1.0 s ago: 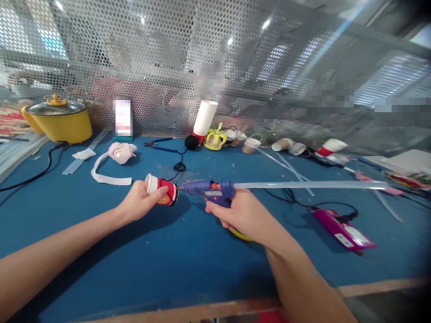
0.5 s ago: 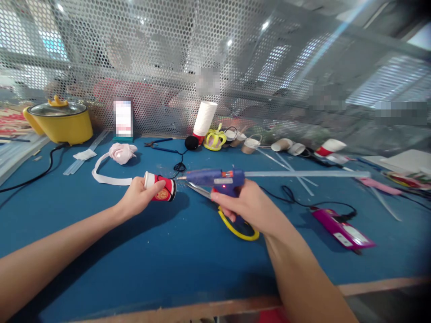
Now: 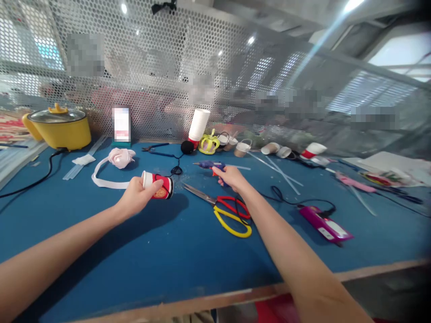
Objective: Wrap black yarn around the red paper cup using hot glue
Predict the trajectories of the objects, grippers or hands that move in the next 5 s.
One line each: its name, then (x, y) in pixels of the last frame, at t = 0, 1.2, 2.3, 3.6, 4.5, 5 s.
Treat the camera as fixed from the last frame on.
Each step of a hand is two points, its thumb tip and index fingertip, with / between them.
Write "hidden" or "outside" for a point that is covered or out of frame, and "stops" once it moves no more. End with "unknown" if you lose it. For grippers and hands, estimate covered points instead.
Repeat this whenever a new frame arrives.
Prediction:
red paper cup: (158, 186) (163, 193) (165, 195) (164, 192) (159, 186) (165, 187)
blue hot glue gun: (215, 168) (218, 178) stops
black yarn strand: (176, 171) (178, 177) (181, 179) (176, 176) (174, 175) (180, 181)
left hand: (163, 181)/(150, 193) (171, 190)/(161, 197) (172, 190)/(166, 199) (170, 186)/(166, 196) (165, 173)/(162, 183) (170, 182)/(170, 188)
right hand: (212, 167)/(216, 176) (176, 164)/(178, 170) (179, 165)/(183, 172) (173, 175)/(177, 183) (174, 175)/(176, 186) (180, 185)/(183, 192)

